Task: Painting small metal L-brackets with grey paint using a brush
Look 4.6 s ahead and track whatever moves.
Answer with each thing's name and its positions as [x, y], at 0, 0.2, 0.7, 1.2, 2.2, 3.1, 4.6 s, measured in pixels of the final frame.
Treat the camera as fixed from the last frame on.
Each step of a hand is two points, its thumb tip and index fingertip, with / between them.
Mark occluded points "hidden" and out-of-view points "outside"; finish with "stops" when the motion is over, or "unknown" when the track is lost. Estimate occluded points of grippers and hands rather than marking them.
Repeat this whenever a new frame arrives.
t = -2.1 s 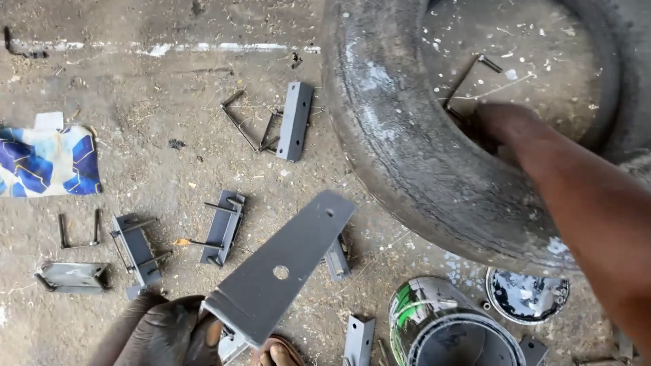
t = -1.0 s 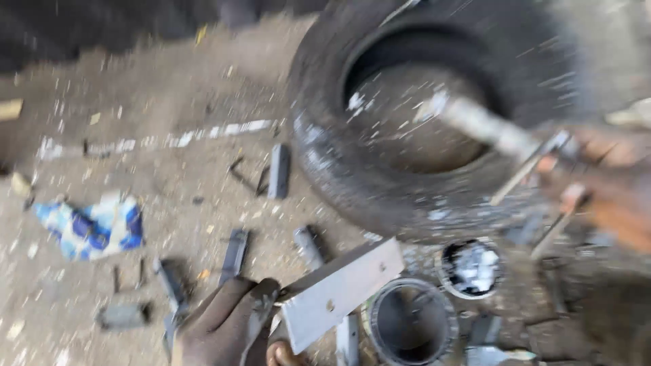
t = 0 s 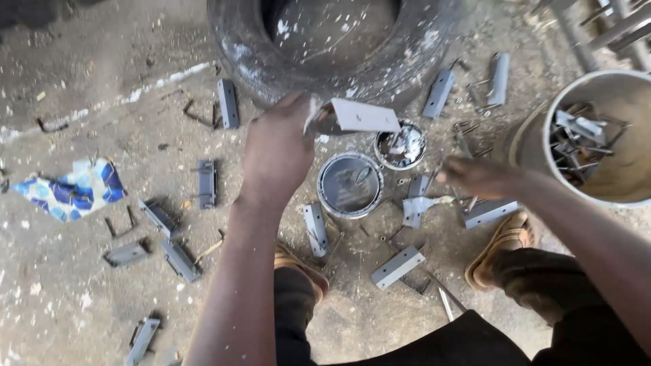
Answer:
grey metal L-bracket: [356, 116] [392, 132] [412, 126] [424, 119] [427, 117] [420, 120] [384, 100]
square metal U-bolt: [448, 178] [516, 96] [495, 76] [506, 73] [489, 84] [452, 102] [387, 116]
left hand: [310, 126]/[312, 121] [337, 129]/[337, 118] [339, 131]/[354, 108] [356, 120]/[367, 108] [358, 122]/[368, 110] [371, 109]/[373, 120] [349, 103]/[356, 119]
right hand: [445, 175]/[443, 177] [537, 47]/[510, 81] [517, 27]/[478, 87] [530, 31]/[507, 87] [497, 52]/[521, 94] [483, 58]/[452, 75] [425, 133]/[440, 121]

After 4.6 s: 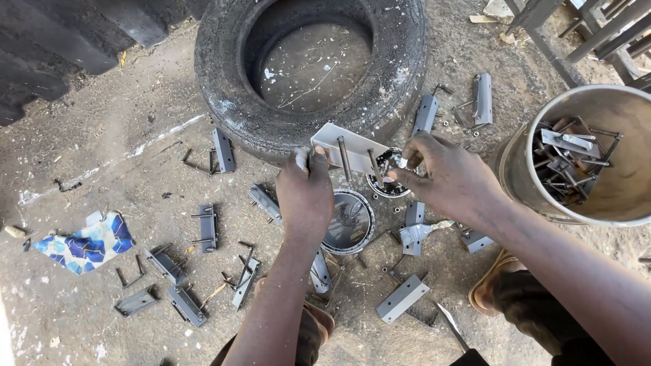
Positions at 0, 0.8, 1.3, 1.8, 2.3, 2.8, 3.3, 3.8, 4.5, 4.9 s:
grey metal L-bracket: [351, 149] [362, 157] [381, 142] [399, 153] [390, 172] [372, 182] [356, 188] [353, 196] [323, 187] [312, 171]
square metal U-bolt: [358, 163] [370, 170] [386, 159] [394, 176] [388, 187] [376, 201] [359, 205] [363, 211] [330, 210] [323, 197]
left hand: [318, 155]/[327, 169] [347, 157]/[344, 168] [373, 187]/[389, 203] [380, 186]/[398, 199] [364, 207]/[391, 214] [349, 202]/[364, 206] [362, 199]/[378, 209] [325, 205]/[376, 194] [303, 201]/[356, 184] [288, 194]/[343, 174]
right hand: [394, 178]/[410, 163] [363, 178]/[374, 185] [375, 158]/[381, 172] [385, 168]/[389, 182] [394, 179]/[387, 200] [401, 186]/[406, 216] [385, 194]/[389, 228] [388, 196]/[393, 219] [352, 194]/[362, 218] [352, 177]/[359, 207]

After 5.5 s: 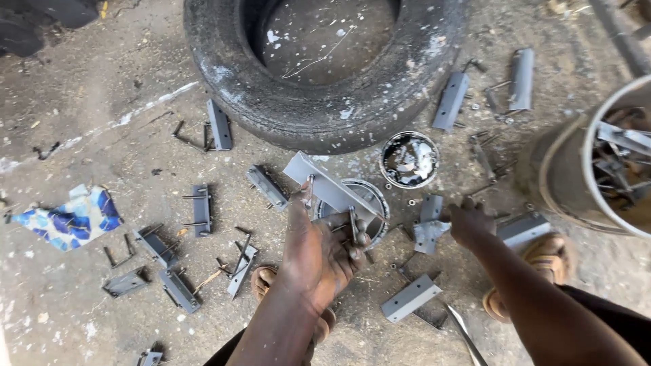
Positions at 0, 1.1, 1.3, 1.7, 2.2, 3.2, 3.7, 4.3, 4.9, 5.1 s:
grey metal L-bracket: [332, 189] [211, 165] [207, 160] [201, 162] [199, 158] [217, 156] [241, 148] [255, 140] [308, 127] [312, 122]
paintbrush with green-tipped yellow handle: [435, 230] [394, 186] [373, 203] [352, 205] [350, 209] [373, 214] [375, 211] [403, 181] [445, 151] [468, 149]
square metal U-bolt: [332, 211] [228, 191] [225, 190] [221, 190] [221, 189] [235, 192] [250, 182] [264, 175] [308, 170] [303, 166]
left hand: [294, 197]/[359, 216] [170, 186]/[252, 187] [167, 182]/[253, 185] [167, 169]/[248, 179] [171, 166]/[246, 180] [185, 163]/[263, 176] [216, 158]/[275, 178] [218, 154]/[293, 170] [250, 161]/[325, 167] [242, 153]/[323, 156]
right hand: [453, 221]/[448, 208] [407, 173]/[411, 163] [370, 196]/[376, 193] [351, 217]/[356, 206] [345, 212]/[348, 199] [372, 208]/[373, 218] [377, 211]/[375, 211] [403, 183]/[395, 180] [450, 149]/[444, 140] [463, 144]/[459, 137]

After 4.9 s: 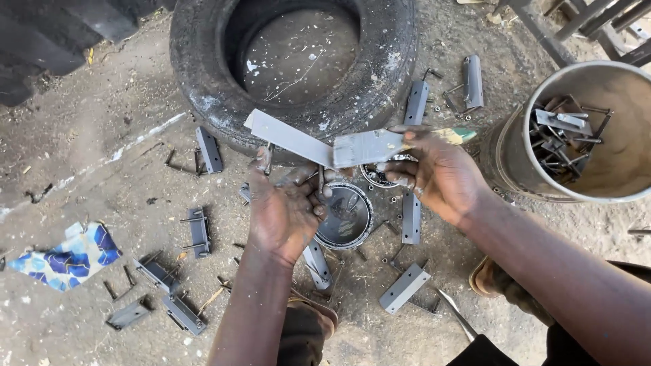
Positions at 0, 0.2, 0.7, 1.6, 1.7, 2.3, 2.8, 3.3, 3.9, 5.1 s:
grey metal L-bracket: [291, 138] [294, 134] [296, 137] [293, 152] [294, 151] [311, 150] [312, 160] [325, 171] [351, 183] [343, 170]
paintbrush with green-tipped yellow handle: [402, 143] [420, 141] [413, 144] [409, 176] [395, 188] [418, 152] [437, 143] [367, 216] [394, 190] [471, 101]
square metal U-bolt: [295, 175] [291, 171] [294, 172] [284, 180] [286, 181] [300, 182] [301, 186] [325, 193] [327, 190] [333, 162]
left hand: [245, 171]/[310, 171] [238, 165]/[306, 162] [236, 167]/[306, 167] [229, 170]/[306, 179] [229, 167]/[311, 178] [246, 166]/[327, 175] [260, 160]/[325, 186] [288, 170]/[352, 187] [316, 173]/[335, 206] [304, 169]/[292, 178]
right hand: [407, 142]/[404, 136] [418, 138]/[416, 133] [420, 141]/[414, 132] [411, 192]/[379, 178] [406, 199]/[373, 184] [422, 154]/[414, 141] [425, 152]/[417, 141] [372, 209]/[371, 202] [402, 186]/[387, 183] [448, 119]/[440, 124]

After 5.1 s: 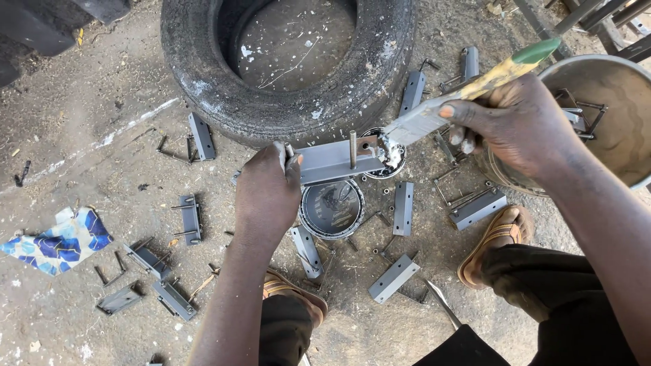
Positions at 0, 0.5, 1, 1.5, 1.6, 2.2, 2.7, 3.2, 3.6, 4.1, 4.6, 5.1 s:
grey metal L-bracket: [338, 161] [345, 163] [354, 163] [352, 157] [355, 156] [362, 157] [366, 157] [364, 144] [341, 138] [334, 131] [312, 161] [310, 173]
paintbrush with green-tipped yellow handle: [468, 94] [438, 105] [432, 113] [436, 106] [446, 105] [452, 93] [450, 86] [491, 66] [476, 86] [473, 88] [503, 71] [452, 108]
square metal U-bolt: [328, 153] [337, 154] [345, 152] [344, 149] [346, 148] [355, 149] [364, 157] [350, 144] [326, 138] [320, 131] [306, 155] [308, 168]
left hand: [298, 159]/[285, 167] [310, 166]/[299, 170] [309, 159]/[306, 166] [312, 157]/[307, 166] [313, 157]/[308, 164] [320, 158]/[316, 166] [337, 162]/[324, 170] [320, 153]/[316, 153] [292, 144]/[291, 149] [291, 143]/[290, 152] [296, 172]/[286, 173] [288, 181]/[284, 186]
right hand: [444, 111]/[436, 116] [420, 129]/[433, 143] [407, 130]/[427, 150] [427, 124]/[442, 135] [425, 129]/[437, 131] [430, 114]/[438, 120] [445, 97]/[442, 113] [468, 73]/[467, 89] [451, 98]/[448, 100] [452, 100]/[452, 103] [478, 85]/[507, 101] [447, 137]/[442, 139]

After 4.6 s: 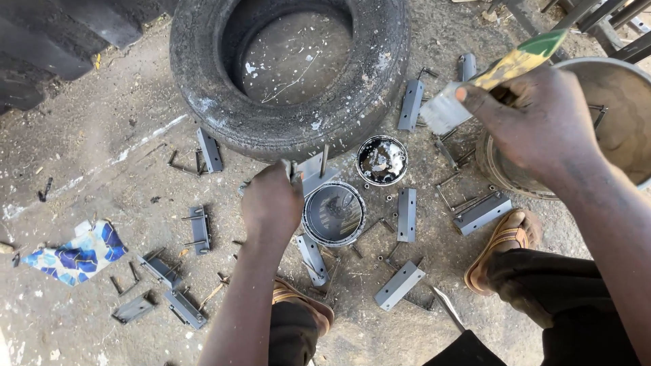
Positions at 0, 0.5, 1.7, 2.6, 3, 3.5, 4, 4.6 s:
grey metal L-bracket: [313, 171] [312, 183] [262, 180] [292, 163] [273, 174] [299, 180] [304, 177] [303, 182]
paintbrush with green-tipped yellow handle: [488, 81] [445, 117] [387, 228] [434, 181] [424, 189] [394, 203] [391, 199] [384, 205]
square metal U-bolt: [307, 166] [310, 178] [252, 184] [279, 170] [260, 168] [280, 195] stops
square metal U-bolt: [368, 229] [368, 229] [379, 238] [367, 172] [376, 167] [343, 175] [352, 171] [344, 187]
left hand: [298, 182]/[288, 183] [291, 191]/[288, 195] [250, 194]/[244, 189] [290, 172]/[291, 179] [260, 172]/[261, 177] [265, 162]/[273, 176] [273, 164]/[279, 173] [274, 171]/[279, 176]
right hand: [465, 95]/[494, 110] [441, 145]/[437, 147] [394, 233]/[395, 227] [402, 179]/[413, 173] [391, 186]/[385, 182] [361, 202]/[355, 202] [360, 199]/[356, 198] [353, 209]/[353, 208]

